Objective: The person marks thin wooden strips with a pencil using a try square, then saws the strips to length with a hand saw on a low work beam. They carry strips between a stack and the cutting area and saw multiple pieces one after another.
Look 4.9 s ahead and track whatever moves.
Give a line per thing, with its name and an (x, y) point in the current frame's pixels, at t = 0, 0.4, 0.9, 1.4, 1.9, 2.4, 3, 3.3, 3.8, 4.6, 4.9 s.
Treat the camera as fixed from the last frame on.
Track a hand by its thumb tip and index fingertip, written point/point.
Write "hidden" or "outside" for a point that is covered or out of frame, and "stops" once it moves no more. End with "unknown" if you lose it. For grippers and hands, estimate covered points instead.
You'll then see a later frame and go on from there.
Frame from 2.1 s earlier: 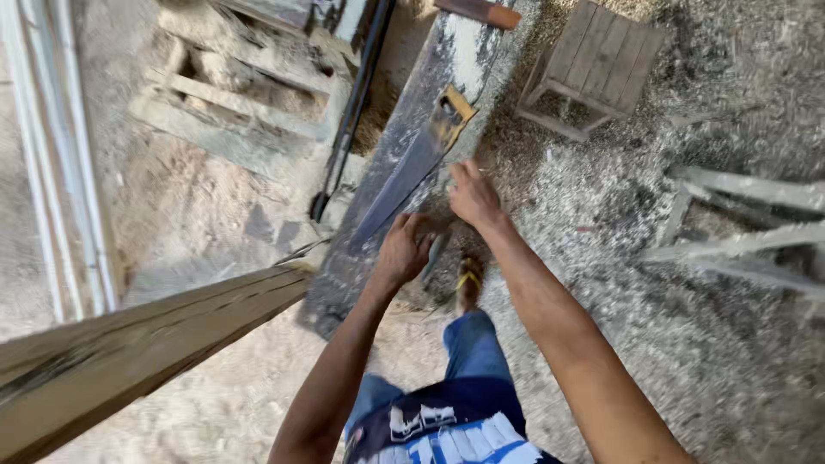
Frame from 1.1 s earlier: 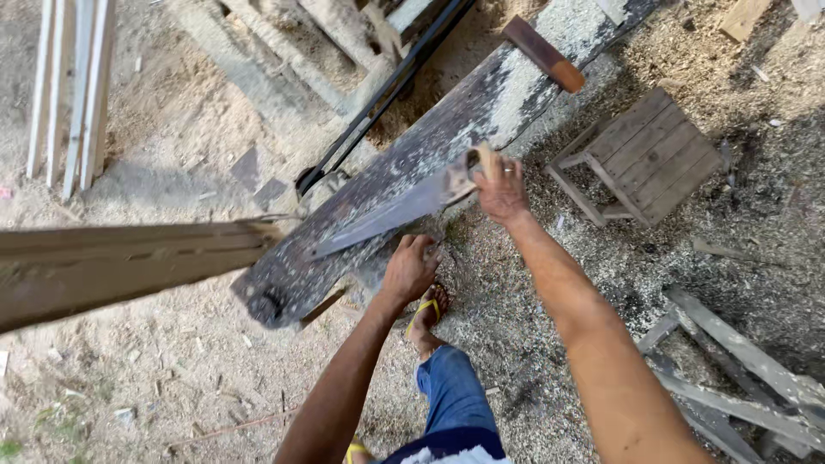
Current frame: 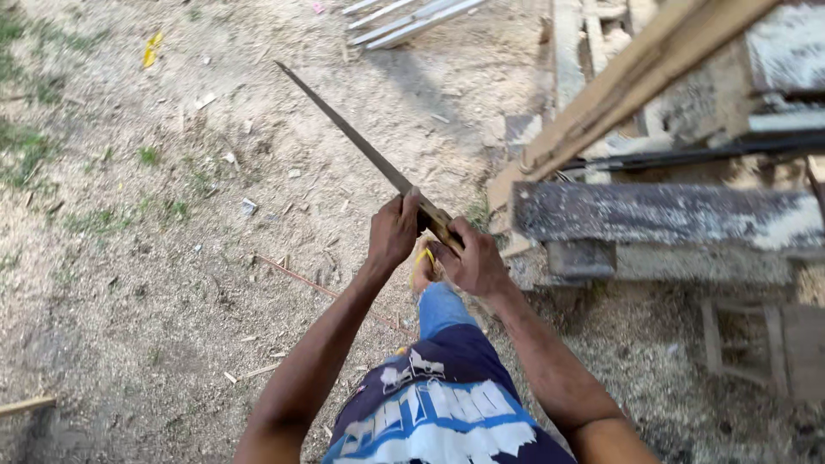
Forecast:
hand saw with yellow wooden handle: (380, 162) outside outside outside outside outside outside outside outside outside outside
left hand: (415, 187)/(418, 215) (359, 26)/(365, 70) outside outside outside outside outside outside outside outside outside
right hand: (429, 245)/(450, 236) (381, 101)/(391, 78) outside outside outside outside outside outside outside outside outside

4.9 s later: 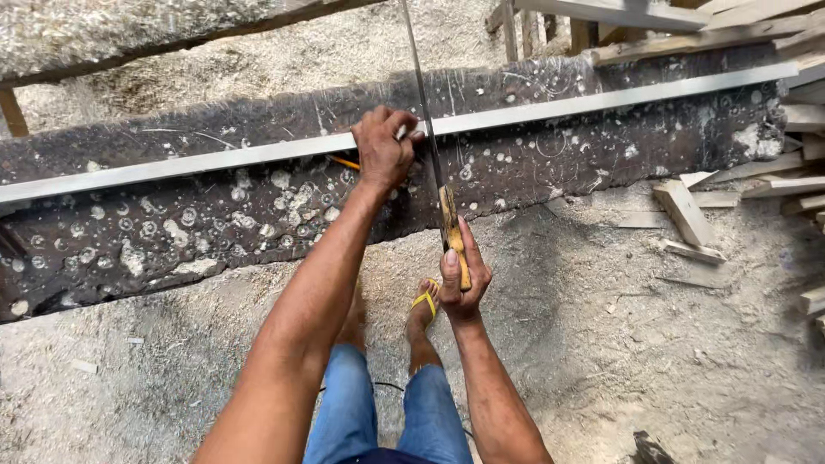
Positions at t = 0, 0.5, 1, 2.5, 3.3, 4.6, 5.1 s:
hand saw with yellow wooden handle: (432, 144) (447, 166) (440, 177) (442, 181) (438, 148) (440, 144) (439, 140)
right hand: (453, 254)/(463, 219) (459, 263)/(471, 231) (454, 271)/(467, 238) (459, 284)/(468, 249) (455, 254)/(466, 225) (446, 245)/(466, 213) (453, 243)/(467, 214)

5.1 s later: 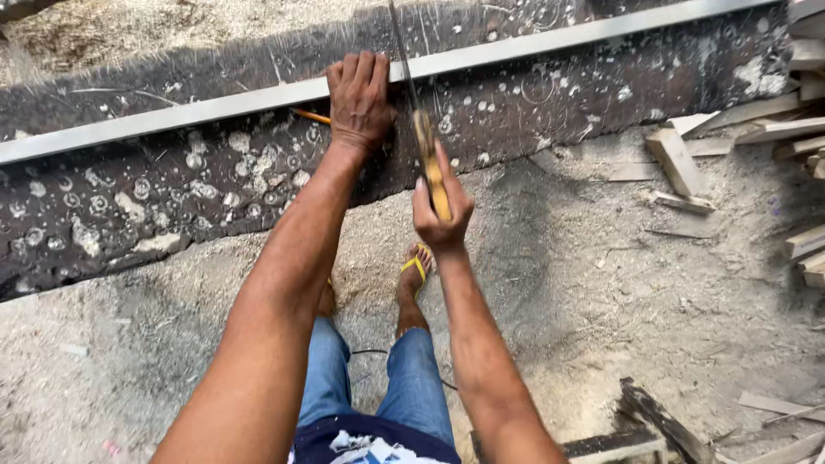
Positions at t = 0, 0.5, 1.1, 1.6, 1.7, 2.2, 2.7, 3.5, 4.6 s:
hand saw with yellow wooden handle: (409, 80) (408, 84) (425, 171) (419, 160) (415, 121) (409, 90) (407, 88) (413, 120) (425, 61)
orange pencil: (322, 119) (322, 119) (322, 119) (322, 119) (322, 119) (322, 119) (322, 119) (322, 119) (335, 144)
long pale wooden strip: (229, 107) (225, 108) (224, 110) (221, 114) (226, 113) (219, 111) (217, 113) (156, 130) (97, 139)
left hand: (383, 86)/(384, 60) (381, 90)/(382, 60) (382, 92)/(382, 65) (381, 88)/(381, 61) (380, 90)/(380, 64) (381, 91)/(383, 63) (379, 92)/(381, 63) (382, 91)/(385, 63) (350, 151)/(354, 121)
right hand: (430, 196)/(444, 163) (428, 202)/(443, 168) (441, 271)/(457, 237) (441, 270)/(454, 239) (431, 221)/(444, 188) (431, 215)/(445, 182) (428, 208)/(441, 177) (438, 233)/(450, 200) (472, 162)/(483, 118)

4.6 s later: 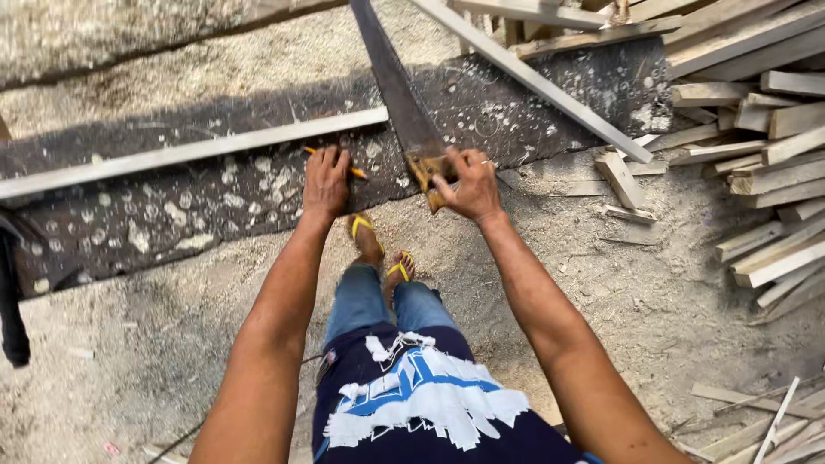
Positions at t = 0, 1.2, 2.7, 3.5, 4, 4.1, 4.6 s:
hand saw with yellow wooden handle: (404, 103) (385, 104) stops
orange pencil: (335, 161) (483, 108) outside outside outside outside outside
short pale wooden strip offcut: (531, 77) outside hidden hidden hidden hidden (656, 158)
left hand: (346, 166)/(350, 144) (487, 120)/(482, 112) outside outside outside outside outside
right hand: (441, 175)/(449, 143) (613, 54)/(624, 43) outside outside outside outside outside

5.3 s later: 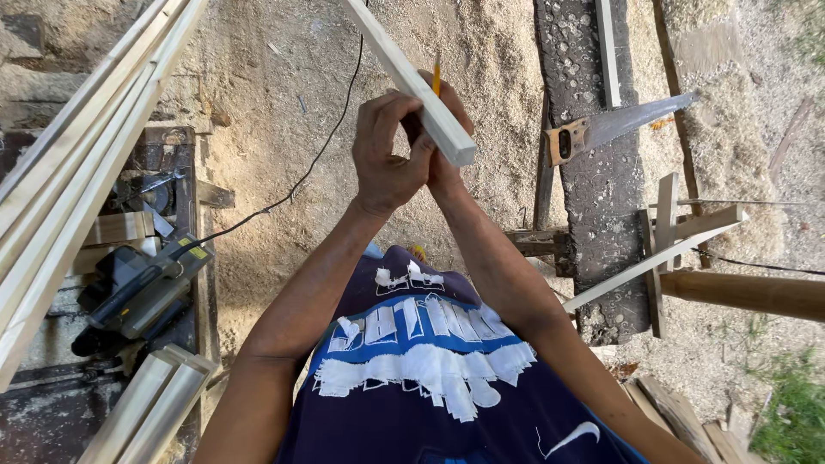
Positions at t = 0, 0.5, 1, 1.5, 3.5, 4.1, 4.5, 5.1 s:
orange pencil: (437, 80) (524, 93) (594, 140) (671, 191) outside (329, 59) (315, 49) outside
long pale wooden strip: (371, 32) (413, 25) (477, 108) (498, 51) outside outside outside outside
left hand: (433, 134)/(416, 103) (409, 79)/(376, 30) (419, 59)/(416, 53) (509, 60)/(520, 44) outside outside outside outside
right hand: (431, 110)/(423, 77) (464, 86)/(481, 78) (593, 192)/(592, 195) (641, 154)/(635, 151) outside (307, 51)/(328, 45) (296, 48)/(311, 45) outside

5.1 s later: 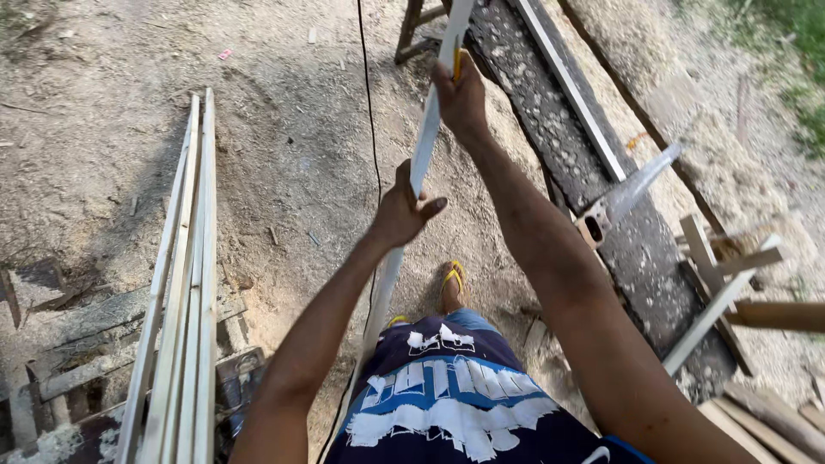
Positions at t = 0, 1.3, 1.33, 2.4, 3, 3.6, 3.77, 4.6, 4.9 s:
hand saw with yellow wooden handle: (627, 195) (627, 195) (627, 195) (627, 195) (627, 195) (627, 195) (627, 195) (637, 226) (613, 281)
orange pencil: (456, 64) (596, 100) (591, 112) (577, 145) (592, 130) (604, 218) (601, 210) (592, 243) (551, 261)
long pale wooden strip: (554, 62) (554, 62) (554, 62) (554, 62) (554, 62) (594, 4) (594, 13) (627, 14) (626, 29)
long pale wooden strip: (420, 161) (583, 86) (582, 95) (562, 111) (562, 79) (572, 133) (578, 131) (606, 126) (604, 137)
left hand: (435, 197)/(413, 164) (568, 28)/(559, 31) (571, 31)/(559, 37) (576, 93)/(565, 99) (568, 86)/(587, 72) (586, 125)/(602, 124) (576, 131)/(593, 124) (614, 125)/(609, 126) (608, 136)/(615, 137)
right hand: (434, 64)/(442, 72) (586, 103)/(588, 112) (583, 113)/(584, 121) (577, 150)/(580, 153) (589, 129)/(595, 129) (596, 217)/(608, 223) (594, 214)/(606, 216) (601, 224)/(600, 236) (570, 254)/(561, 255)

